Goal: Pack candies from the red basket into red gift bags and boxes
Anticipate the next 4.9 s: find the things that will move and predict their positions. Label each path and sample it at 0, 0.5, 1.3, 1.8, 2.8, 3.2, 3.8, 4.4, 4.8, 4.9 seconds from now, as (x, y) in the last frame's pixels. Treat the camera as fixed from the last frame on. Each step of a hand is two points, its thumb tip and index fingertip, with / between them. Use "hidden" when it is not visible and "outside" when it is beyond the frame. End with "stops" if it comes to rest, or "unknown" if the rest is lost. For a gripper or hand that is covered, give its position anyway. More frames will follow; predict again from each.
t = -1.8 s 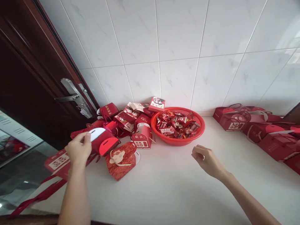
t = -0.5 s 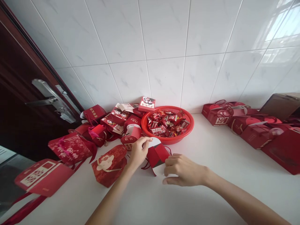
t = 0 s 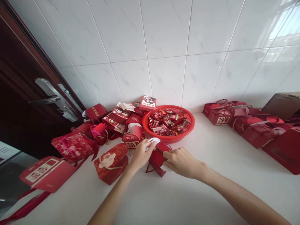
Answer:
small red gift box with cord handles: (158, 159) (162, 161) (167, 158) stops
left hand: (155, 141)/(156, 150) (157, 147)/(156, 157) (158, 158)/(159, 140) (154, 138)/(156, 134) (164, 119)/(166, 114) (165, 119)/(167, 113) (167, 116)/(166, 114) (170, 113)/(171, 109) (166, 115)/(168, 113) (165, 119)/(166, 116)
right hand: (165, 161)/(169, 163) (172, 167)/(171, 150) (176, 161)/(176, 149) (179, 130)/(180, 132) (175, 120)/(176, 122) (175, 120)/(176, 122) (175, 120)/(176, 122) (174, 115)/(175, 119) (182, 113)/(183, 116) (182, 113)/(183, 116)

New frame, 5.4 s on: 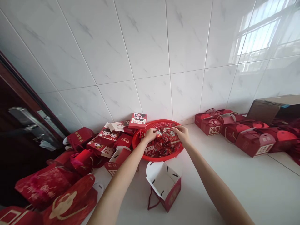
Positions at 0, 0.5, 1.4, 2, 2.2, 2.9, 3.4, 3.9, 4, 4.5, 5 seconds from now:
red and white cartoon couple box: (138, 121) (138, 121) (138, 121) (138, 121) (138, 121) (142, 122) (145, 127) stops
left hand: (157, 134)/(158, 135) (158, 128)/(160, 129) (162, 139)/(163, 135) (157, 125)/(158, 128) (158, 125)/(157, 126) (158, 125)/(162, 124) (167, 148)/(171, 146) (165, 147)/(169, 145) (166, 149)/(168, 147) (172, 154)/(167, 151) (168, 155)/(166, 152)
right hand: (173, 129)/(173, 131) (171, 128)/(173, 131) (176, 128)/(177, 126) stops

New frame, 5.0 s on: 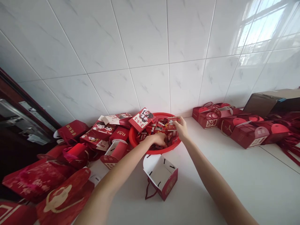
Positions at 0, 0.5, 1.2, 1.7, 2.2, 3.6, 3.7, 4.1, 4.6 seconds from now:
left hand: (165, 148)/(163, 145) (164, 147)/(166, 143) (167, 145)/(165, 144) (160, 135)/(162, 136) (163, 145)/(165, 143) (163, 135)/(166, 133) (163, 132)/(165, 130) (160, 128)/(164, 127) (158, 127)/(162, 125)

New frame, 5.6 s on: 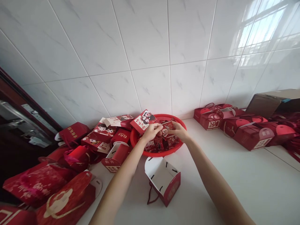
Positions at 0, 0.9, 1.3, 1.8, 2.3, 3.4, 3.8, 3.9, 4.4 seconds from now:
left hand: (164, 126)/(163, 130) (160, 138)/(162, 137) (162, 130)/(163, 131) (159, 123)/(159, 120) (156, 132)/(151, 122) (153, 132)/(153, 130) (154, 133)/(156, 131) (154, 133)/(157, 132) (153, 136)/(156, 128)
right hand: (164, 132)/(165, 126) (169, 124)/(171, 122) (169, 124)/(170, 122) (168, 124)/(170, 121) (163, 125)/(165, 122) (159, 126)/(163, 125) (157, 128)/(160, 125) (157, 130)/(160, 126) (164, 128)/(168, 121)

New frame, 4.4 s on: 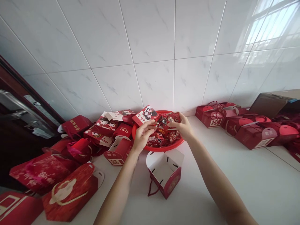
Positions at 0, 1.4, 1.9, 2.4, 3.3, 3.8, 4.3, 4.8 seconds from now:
small red gift box with cord handles: (165, 174) (165, 174) (165, 174) (165, 174) (165, 174) (165, 179) (167, 185) (169, 187)
handful of red wrapped candies: (172, 119) (184, 114) (183, 114) (179, 118) (164, 180) (164, 180) (164, 180) hidden
left hand: (155, 131)/(158, 123) (167, 142)/(172, 137) (159, 129)/(162, 124) (153, 129)/(153, 124) (153, 157)/(154, 156) (149, 182)/(153, 172) (156, 203)/(153, 188) (162, 178)/(162, 174)
right hand: (167, 124)/(170, 117) (176, 119)/(179, 112) (176, 119)/(179, 113) (173, 125)/(174, 117) (165, 158)/(156, 156) (174, 153)/(172, 148) (182, 170)/(175, 158) (181, 178)/(177, 170)

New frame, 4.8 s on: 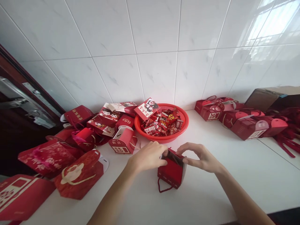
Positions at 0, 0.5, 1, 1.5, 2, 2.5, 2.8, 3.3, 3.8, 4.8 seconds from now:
small red gift box with cord handles: (171, 169) (173, 165) (176, 165) (177, 166) (181, 169) (181, 168) (182, 170) (180, 172) (178, 169) (178, 167)
left hand: (164, 162)/(164, 159) (172, 160)/(174, 144) (179, 160)/(178, 146) (179, 167)/(182, 145) (177, 162)/(184, 161) (176, 162)/(180, 158) (177, 163)/(179, 156) (165, 164)/(160, 156) (164, 171)/(163, 159) (164, 174)/(163, 167)
right hand: (183, 160)/(178, 154) (181, 156)/(179, 158) (178, 150)/(175, 147) (182, 141)/(180, 147) (183, 151)/(176, 149) (197, 145)/(198, 147) (191, 158)/(187, 152) (185, 164)/(182, 158) (185, 163)/(181, 157) (183, 159)/(179, 158)

